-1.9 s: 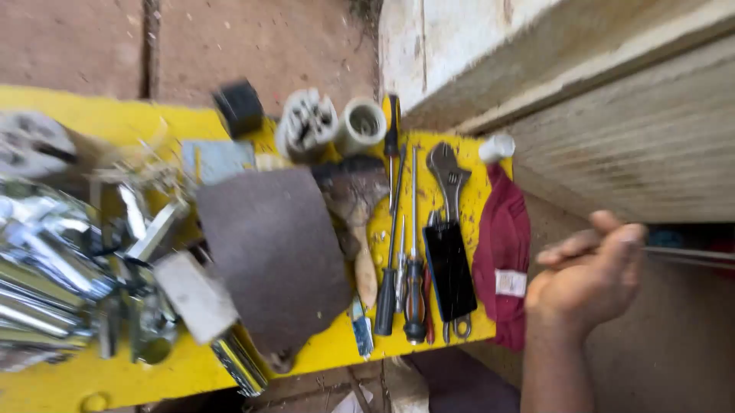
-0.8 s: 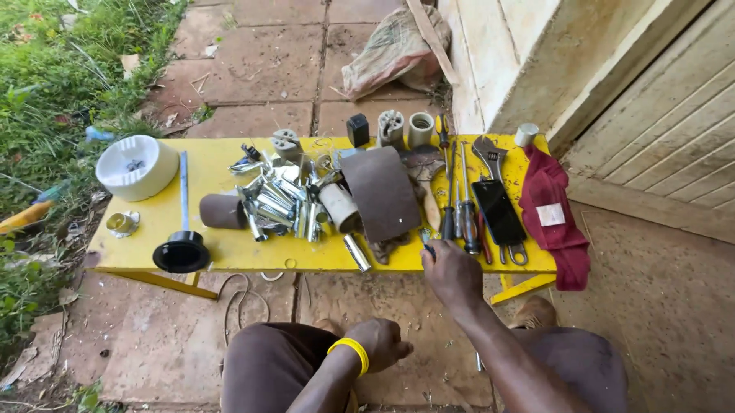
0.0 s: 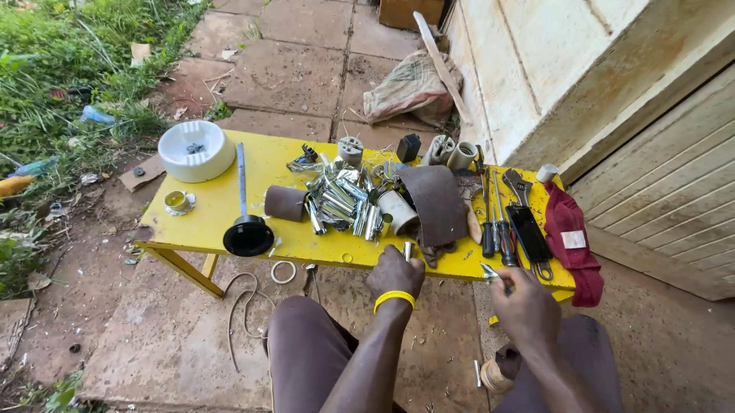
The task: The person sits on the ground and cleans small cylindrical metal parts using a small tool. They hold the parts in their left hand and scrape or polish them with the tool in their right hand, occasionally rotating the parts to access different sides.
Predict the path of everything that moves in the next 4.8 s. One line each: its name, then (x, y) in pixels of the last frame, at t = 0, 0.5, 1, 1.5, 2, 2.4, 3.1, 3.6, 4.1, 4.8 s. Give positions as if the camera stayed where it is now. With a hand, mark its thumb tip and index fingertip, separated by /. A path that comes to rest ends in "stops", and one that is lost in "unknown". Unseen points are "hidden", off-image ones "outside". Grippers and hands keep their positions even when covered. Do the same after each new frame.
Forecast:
small blade with teal handle: (491, 274) (508, 364) (440, 407) outside outside (467, 402) (465, 401) (464, 410) (469, 391) (432, 215)
shiny metal foil roll: (408, 252) (446, 363) outside outside (415, 398) (419, 395) (414, 395) (413, 398) (401, 408) outside
curled shiny foil piece: hidden hidden hidden hidden hidden hidden hidden hidden (430, 375) (409, 200)
left hand: (412, 259)/(399, 257) (457, 378)/(444, 369) outside outside/(391, 384) (422, 408)/(401, 363) (421, 405)/(407, 368) (423, 403)/(399, 375) (420, 409)/(400, 375) (420, 408)/(407, 373) (388, 392)/(400, 367)
right hand: (499, 281)/(498, 273) (507, 346)/(508, 343) outside/(414, 407) outside outside (444, 410)/(440, 410) (445, 403)/(439, 404) (437, 412)/(433, 412) (443, 397)/(443, 394) (412, 222)/(412, 221)

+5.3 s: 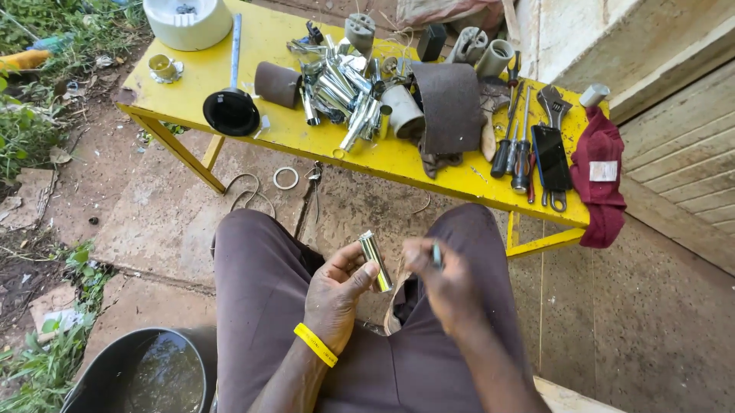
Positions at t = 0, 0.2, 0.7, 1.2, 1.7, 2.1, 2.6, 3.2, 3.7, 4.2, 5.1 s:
small blade with teal handle: (436, 255) (432, 286) (427, 277) (424, 279) (425, 283) (427, 285) (426, 278) (426, 277) (428, 278) (434, 268) (433, 271)
shiny metal foil roll: (376, 262) (388, 267) (383, 262) (389, 263) (383, 265) (380, 272) (381, 275) (380, 274) (386, 274) stops
left hand: (376, 266)/(372, 243) (392, 271)/(382, 257) (381, 267)/(373, 260) (378, 273)/(381, 258) (390, 275)/(372, 255) (385, 275)/(370, 242) (380, 276)/(368, 249) (373, 281)/(375, 241) (377, 283)/(377, 241) (382, 272)/(369, 250) (384, 268)/(376, 263)
right hand: (407, 251)/(402, 249) (395, 285)/(402, 267) (392, 280)/(399, 272) (396, 280)/(399, 262) (401, 273)/(389, 270) (392, 284)/(391, 272) (403, 278)/(396, 271) (400, 280)/(396, 268) (398, 279)/(397, 267) (401, 269)/(408, 274) (396, 274)/(401, 270)

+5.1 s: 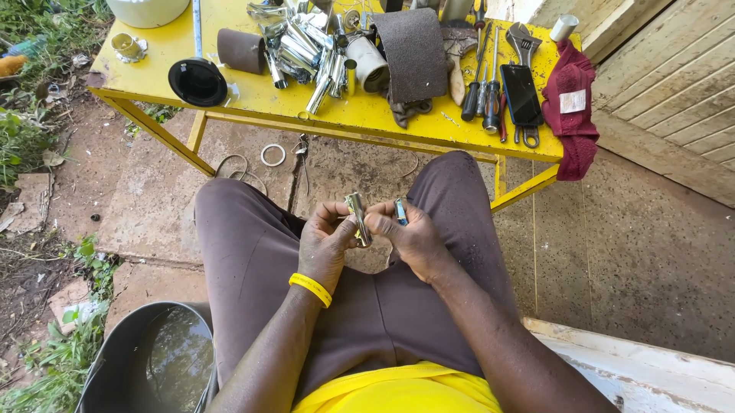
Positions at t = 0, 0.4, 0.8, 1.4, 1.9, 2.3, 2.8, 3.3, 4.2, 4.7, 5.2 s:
small blade with teal handle: (401, 212) (396, 229) (396, 230) (391, 234) (397, 225) (403, 218) (403, 210) (403, 208) (404, 208) (403, 209) (399, 212)
left hand: (357, 216)/(349, 213) (351, 216)/(337, 211) (355, 219)/(350, 213) (354, 219)/(350, 213) (361, 227)/(348, 212) (363, 228)/(357, 213) (365, 224)/(369, 211) (373, 226)/(369, 210) (378, 232)/(371, 213) (376, 236)/(368, 209) (374, 232)/(362, 207)
right hand: (365, 218)/(372, 215) (376, 224)/(368, 224) (367, 233)/(369, 231) (366, 234)/(364, 230) (363, 223)/(365, 213) (379, 218)/(375, 216) (376, 212)/(378, 216) (376, 209)/(378, 216) (376, 209)/(379, 215) (375, 208)/(378, 216) (367, 217)/(374, 217)

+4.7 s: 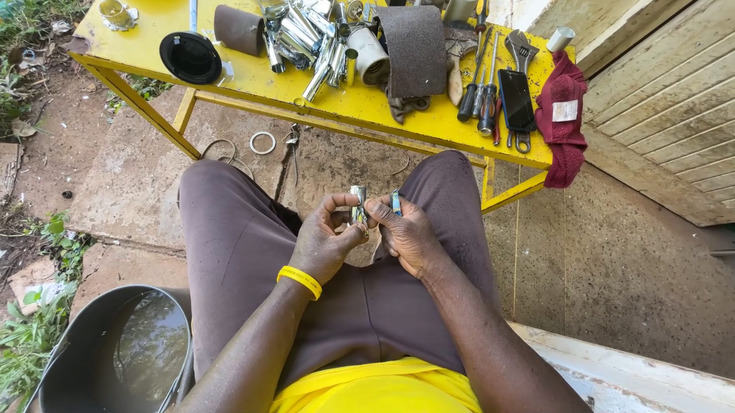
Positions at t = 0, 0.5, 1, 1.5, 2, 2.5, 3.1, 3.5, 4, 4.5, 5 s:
small blade with teal handle: (396, 203) (392, 207) (396, 204) (391, 208) (395, 206) (400, 204) (403, 204) (427, 162) (421, 123) (414, 77) (400, 215)
shiny metal foil roll: (358, 211) (354, 209) (358, 205) (351, 212) (345, 210) (341, 210) (326, 215) (327, 214) (330, 207) (328, 195) (362, 212)
curled shiny foil piece: hidden hidden hidden hidden hidden (361, 207) (362, 208) (383, 154) (355, 13) (344, 36) (344, 36)
left hand: (367, 229)/(361, 202) (365, 225)/(355, 199) (359, 222)/(350, 197) (355, 217)/(341, 202) (343, 207)/(328, 177) (336, 211)/(331, 178) (332, 215)/(321, 179) (334, 215)/(320, 180) (338, 203)/(337, 191) (323, 194)/(334, 179) (373, 220)/(359, 196)
right hand: (369, 201)/(371, 209) (359, 209)/(366, 210) (368, 209)/(374, 212) (357, 216)/(362, 203) (364, 214)/(370, 206) (371, 212)/(373, 205) (374, 211)/(375, 200) (397, 161)/(399, 156) (368, 15)/(367, 15) (382, 81)/(385, 88) (361, 213)/(371, 207)

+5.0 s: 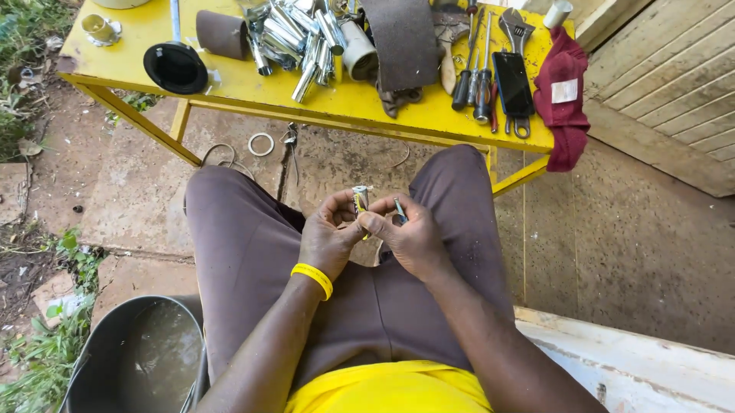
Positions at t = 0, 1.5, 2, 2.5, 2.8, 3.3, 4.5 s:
shiny metal foil roll: (362, 211) (357, 211) (344, 208) (352, 209) (348, 210) (354, 208) (354, 212)
left hand: (374, 218)/(358, 194) (369, 220)/(355, 188) (348, 212)/(343, 180) (351, 219)/(332, 171) (357, 218)/(354, 179) (355, 216)/(351, 178) (367, 215)/(350, 191)
right hand: (360, 214)/(370, 206) (363, 210)/(371, 201) (371, 202)/(370, 191) (370, 210)/(366, 208) (358, 211)/(364, 208) (370, 209)/(368, 211) (358, 214)/(370, 212)

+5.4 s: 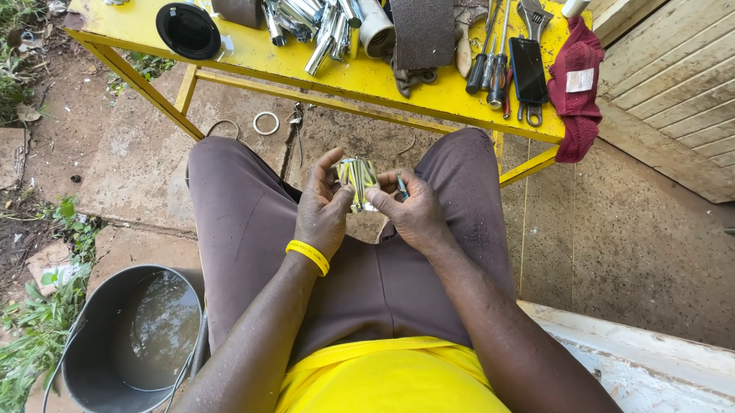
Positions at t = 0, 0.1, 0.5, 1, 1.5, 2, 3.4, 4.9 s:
small blade with teal handle: (402, 187) (398, 189) (400, 188) (412, 179) (418, 175) (429, 12) (410, 180) (403, 181)
shiny metal foil roll: (356, 184) (356, 184) (357, 189) (355, 182) (347, 183) (347, 185) (373, 174) (365, 177)
curled shiny foil piece: hidden hidden hidden (372, 174) (370, 169) (393, 16) outside outside
left hand: (350, 190)/(342, 149) (350, 193)/(342, 150) (364, 190)/(350, 157) (360, 189)/(345, 152) (355, 185)/(349, 167) (354, 189)/(349, 169) (374, 192)/(358, 165) (371, 188)/(367, 182)
right hand: (367, 190)/(373, 184) (367, 194)/(373, 188) (368, 193)/(372, 187) (381, 181)/(385, 177) (388, 170)/(391, 169) (405, 16)/(405, 22) (374, 177)/(383, 179) (380, 171)/(373, 174)

